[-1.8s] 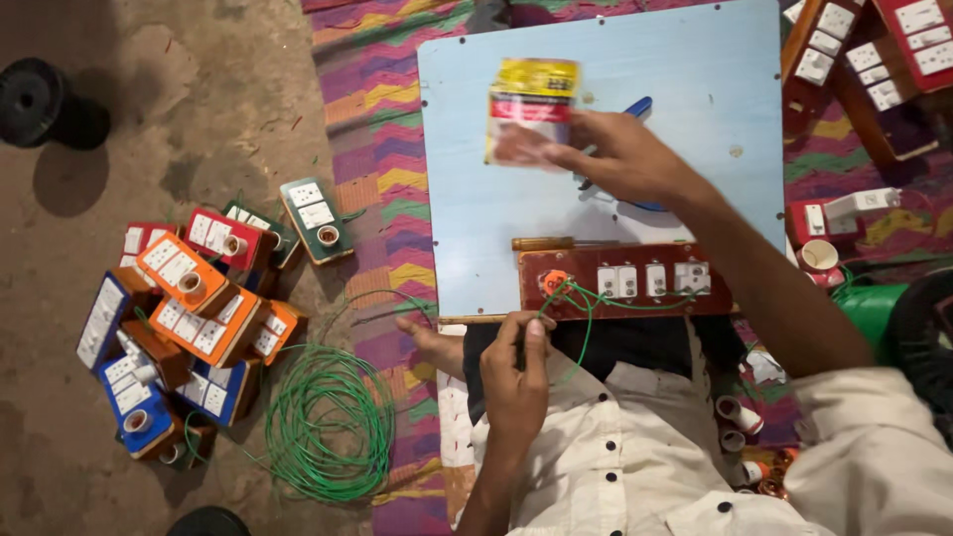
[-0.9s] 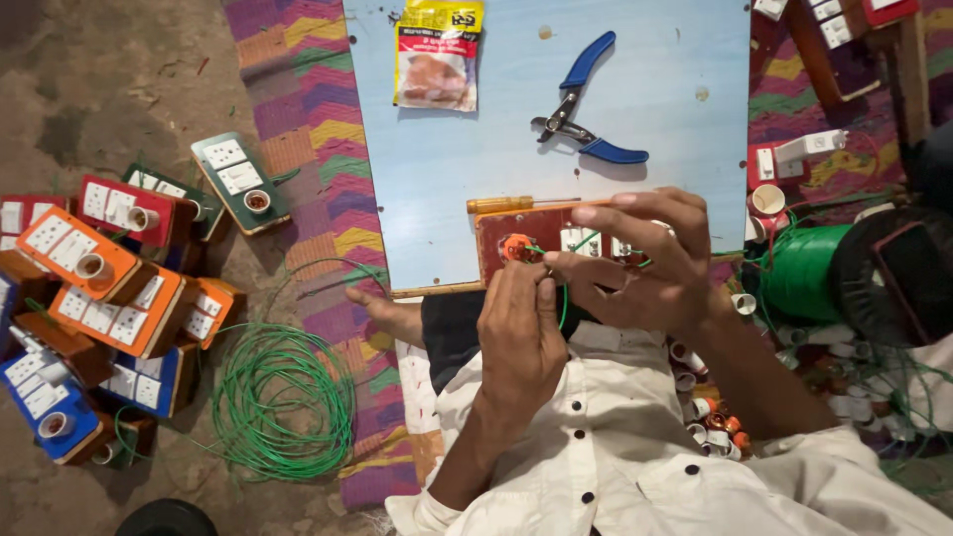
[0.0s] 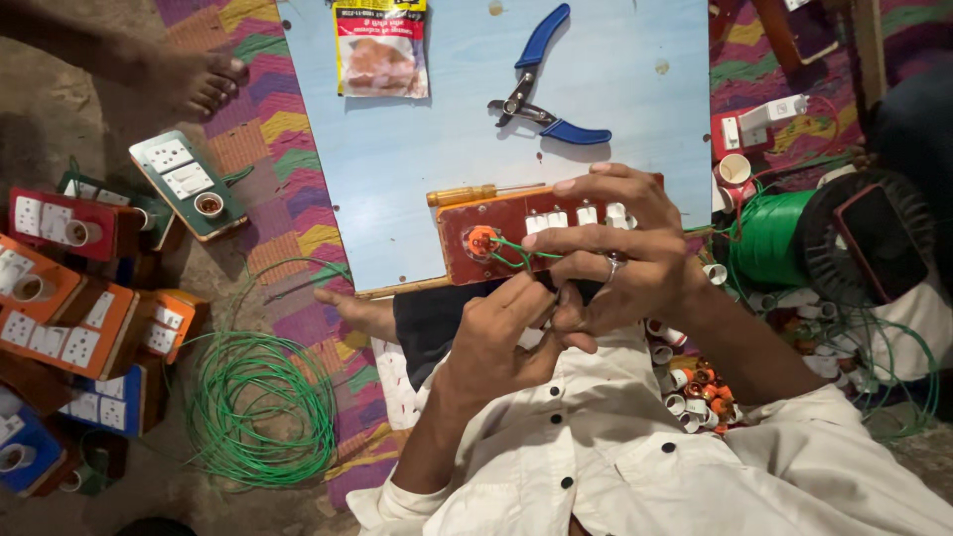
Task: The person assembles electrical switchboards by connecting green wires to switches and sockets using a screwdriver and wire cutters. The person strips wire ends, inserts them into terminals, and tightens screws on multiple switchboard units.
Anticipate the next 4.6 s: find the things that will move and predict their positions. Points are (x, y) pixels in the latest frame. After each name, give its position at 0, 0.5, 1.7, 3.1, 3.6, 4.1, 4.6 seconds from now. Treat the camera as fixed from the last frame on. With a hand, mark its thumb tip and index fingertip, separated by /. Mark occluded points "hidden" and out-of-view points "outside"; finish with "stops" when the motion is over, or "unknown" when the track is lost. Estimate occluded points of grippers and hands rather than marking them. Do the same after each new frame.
blue-handled wire cutters: (530, 98) (530, 98) (530, 98) (613, 303) (725, 241) (589, 303) (615, 306)
short green wire: (536, 278) (557, 292) (541, 246) (571, 282) (562, 297) (544, 298) (560, 280)
left hand: (568, 324)/(556, 301) (580, 310)/(557, 300) (526, 275)/(526, 254) (583, 288)/(536, 313) (532, 258)/(508, 279) (543, 277)/(526, 249) (572, 278)/(525, 316)
right hand: (542, 296)/(562, 269) (566, 271)/(571, 256) (545, 151)/(537, 40) (603, 347)/(584, 303) (709, 259)/(702, 230) (570, 323)/(574, 263) (604, 350)/(582, 290)

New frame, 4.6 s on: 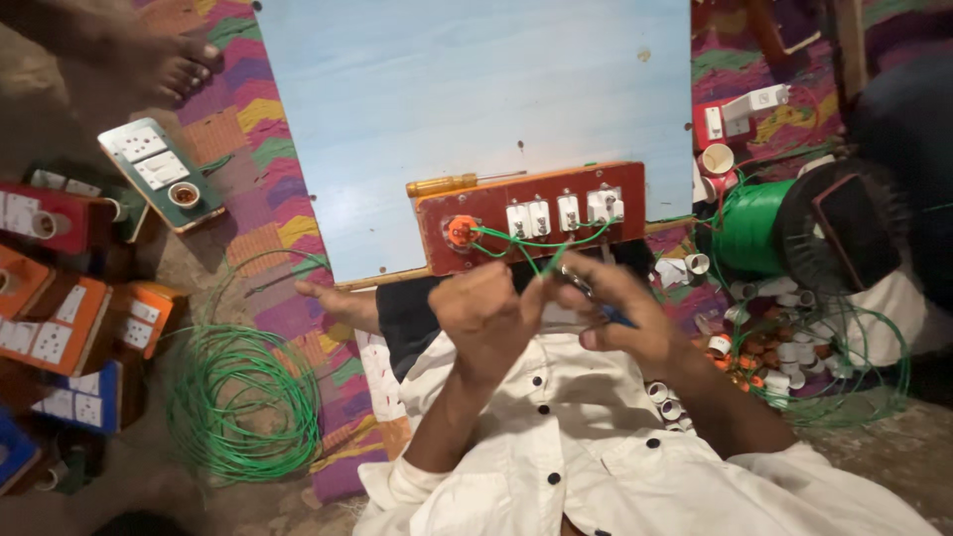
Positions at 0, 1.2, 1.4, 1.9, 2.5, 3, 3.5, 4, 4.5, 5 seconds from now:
blue-handled wire cutters: (593, 295) (500, 58) stops
short green wire: (538, 270) (518, 275) (524, 292) (521, 250) (517, 256) (518, 263) (522, 268) (515, 275) (519, 270) (492, 285)
left hand: (549, 267)/(502, 306) (450, 230)/(469, 223) (513, 250)/(532, 256) (560, 267)/(564, 251) (555, 269)/(557, 249) (560, 271)/(563, 258) (590, 289)/(541, 326) (579, 290)/(511, 317) (609, 313)/(624, 298) (563, 339)/(578, 317)
right hand: (583, 340)/(561, 280) (510, 166)/(488, 99) (571, 208)/(540, 199) (612, 217)/(578, 210) (623, 216)/(589, 218) (605, 232)/(643, 219) (586, 258)/(592, 245) (609, 277)/(613, 249) (693, 281)/(703, 276) (624, 139)/(608, 110)

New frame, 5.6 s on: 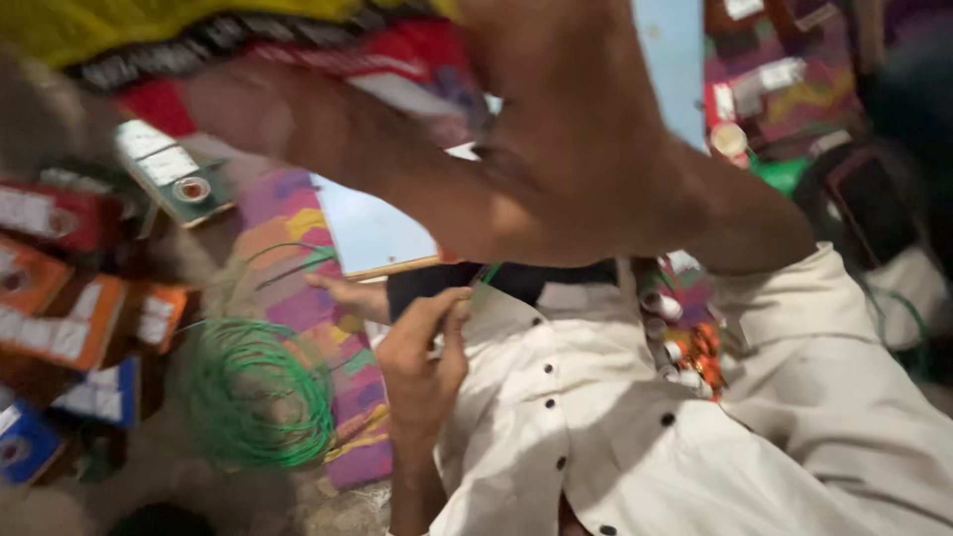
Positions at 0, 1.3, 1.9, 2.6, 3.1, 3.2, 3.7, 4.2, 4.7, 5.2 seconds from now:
yellow and red plastic packet: (298, 52) (636, 251) (636, 251) (636, 251) (636, 251) (636, 251) (636, 251) (636, 251) (636, 251) hidden
yellow-handled screwdriver: (464, 166) (464, 166) (695, 115) (624, 206) (587, 223) (577, 210) (648, 215) (636, 212) (624, 210) (588, 254)
short green wire: (485, 275) (501, 239) (513, 229) (488, 230) (486, 231) (487, 229) (487, 229) (513, 238) (501, 238) (497, 250)
left hand: (460, 305)/(457, 291) (496, 247)/(468, 242) (523, 226)/(509, 216) (560, 207)/(534, 205) (560, 211)/(535, 202) (562, 210)/(534, 201) (565, 191)/(536, 216) (533, 211)/(509, 215) (498, 239)/(486, 242) (511, 274)/(520, 211)
right hand: (335, 158)/(295, 73) (633, 138)/(627, 117) (643, 124)/(683, 92) (586, 214)/(657, 188) (601, 282)/(592, 250) (600, 244)/(601, 227) (600, 198)/(615, 187) (609, 186)/(596, 177) (608, 192)/(596, 176) (549, 239)/(558, 209)

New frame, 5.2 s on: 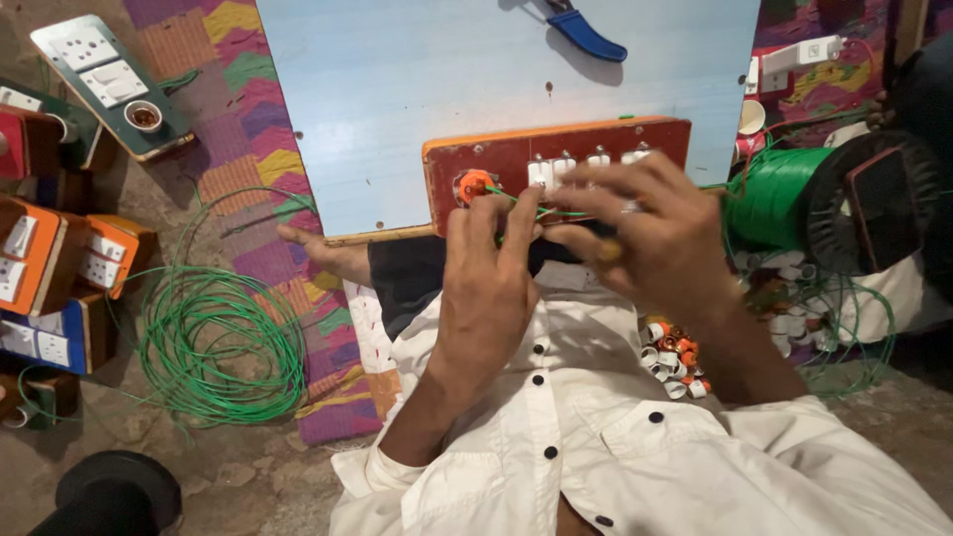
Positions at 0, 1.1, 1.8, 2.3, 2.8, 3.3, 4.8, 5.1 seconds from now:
yellow-handled screwdriver: (605, 249) (651, 203) (627, 205) (593, 204) (595, 204) (630, 203) hidden hidden
short green wire: (500, 231) (505, 224) (507, 219) (518, 212) hidden hidden hidden hidden
left hand: (512, 257)/(532, 190) (478, 238)/(480, 178) (492, 227)/(488, 174) (498, 234)/(501, 184) (517, 239)/(521, 181) (522, 222)/(532, 163) (554, 198)/(541, 169) (548, 205)/(539, 181)
right hand: (563, 226)/(578, 195) (597, 178)/(610, 177) (571, 186)/(585, 173) (555, 194)/(558, 178) (558, 191)/(565, 171) (587, 190)/(593, 169) (608, 213)/(644, 211) (591, 235)/(585, 230)

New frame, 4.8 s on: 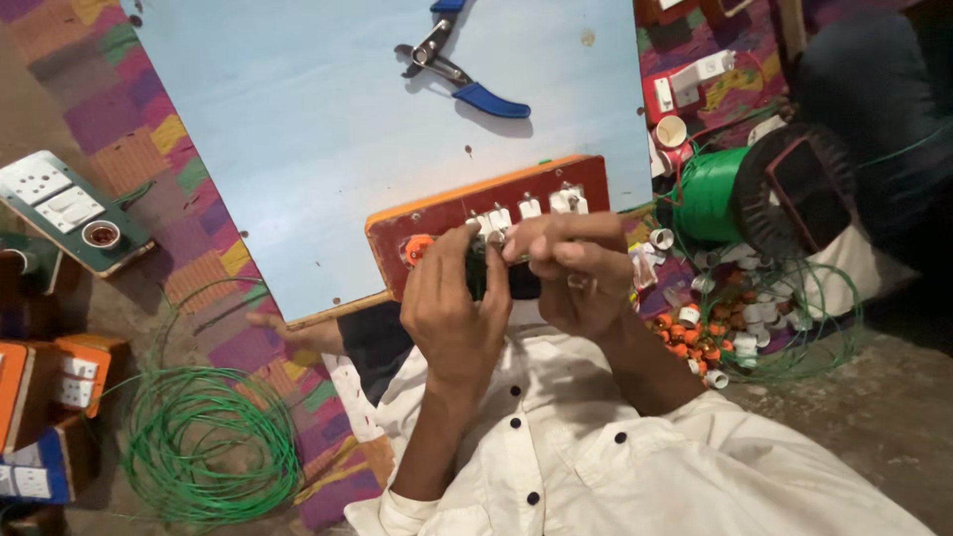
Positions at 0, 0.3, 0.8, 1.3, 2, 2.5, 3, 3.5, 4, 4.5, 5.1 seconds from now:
yellow-handled screwdriver: hidden hidden hidden hidden (566, 241) (539, 246) (536, 256) (562, 270) (608, 236) (591, 233) (579, 236)
left hand: (492, 247)/(473, 224) (489, 253)/(474, 235) (489, 251)/(477, 229) (489, 249)/(477, 227) (512, 242)/(501, 224) (513, 241)/(501, 221) (515, 244)/(502, 220) (516, 247)/(503, 220) (559, 233)/(536, 210) (548, 235)/(537, 219) (546, 235)/(534, 214)
right hand: (540, 254)/(565, 250) (528, 277)/(518, 275) (521, 281)/(524, 267) (519, 273)/(508, 260) (556, 242)/(582, 218) (537, 261)/(542, 257) (550, 271)/(552, 253) (550, 271)/(544, 249) (624, 244)/(638, 212) (597, 250)/(605, 216) (580, 263)/(590, 239)

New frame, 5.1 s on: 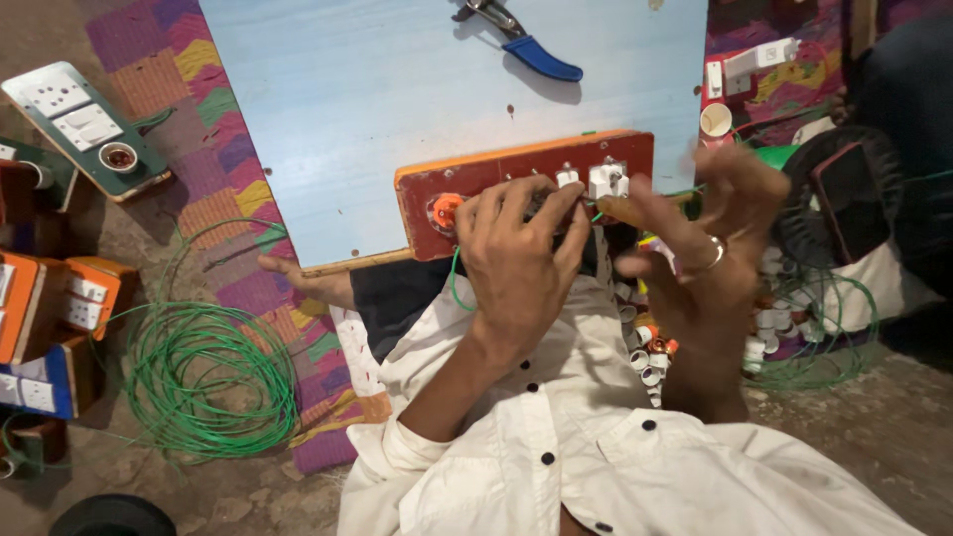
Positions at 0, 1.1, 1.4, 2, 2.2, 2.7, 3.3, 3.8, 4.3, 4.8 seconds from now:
yellow-handled screwdriver: (625, 211) (522, 128) (482, 145) stops
dark red switchboard panel with switches and bulb holder: (527, 195) (527, 195) (527, 195) (412, 316) (452, 314) (457, 400) (402, 388) (556, 143) (559, 161) (504, 207)
short green wire: (454, 283) (454, 283) (473, 294) (454, 337) (471, 357) (442, 431) (502, 508) (518, 371) (526, 301) (531, 261)
left hand: (582, 209)/(573, 185) (521, 296)/(472, 266) (457, 321)/(458, 295) (375, 320)/(422, 269) (431, 312)/(437, 266) (547, 530)/(545, 401) (513, 377)/(514, 317) (525, 209)/(531, 190) (520, 212)/(521, 194) (540, 312)/(524, 265)
right hand: (619, 240)/(635, 216) (554, 135)/(593, 79) (522, 310)/(470, 250) (522, 272)/(578, 302) (544, 444)/(544, 393) (533, 515)/(502, 481) (586, 425)/(577, 290) (573, 211)/(624, 147) (576, 226)/(611, 159) (567, 250)/(532, 186)

